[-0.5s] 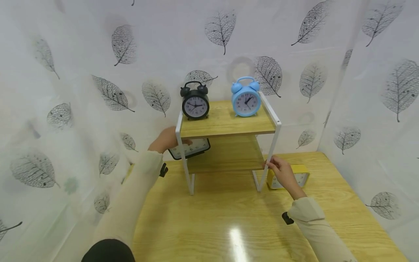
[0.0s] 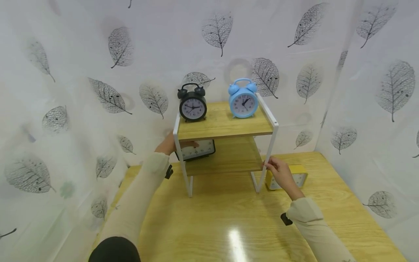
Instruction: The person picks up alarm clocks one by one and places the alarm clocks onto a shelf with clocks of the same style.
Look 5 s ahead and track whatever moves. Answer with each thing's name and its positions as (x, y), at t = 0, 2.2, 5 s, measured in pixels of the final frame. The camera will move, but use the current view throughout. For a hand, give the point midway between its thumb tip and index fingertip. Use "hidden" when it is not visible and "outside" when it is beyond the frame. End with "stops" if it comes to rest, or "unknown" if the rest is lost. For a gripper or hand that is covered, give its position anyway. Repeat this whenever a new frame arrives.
left hand: (197, 132) (202, 132) (186, 135)

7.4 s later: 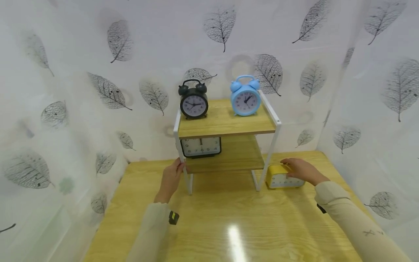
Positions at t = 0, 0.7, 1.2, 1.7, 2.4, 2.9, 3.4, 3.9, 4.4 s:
yellow rectangular alarm clock: (287, 177) (287, 178) (296, 172) (302, 154) (282, 141) (267, 144) (258, 144) (250, 144) (246, 144)
right hand: (283, 170) (282, 173) (290, 166) (295, 145) (277, 130) (262, 130) (258, 132) (245, 128) (242, 127)

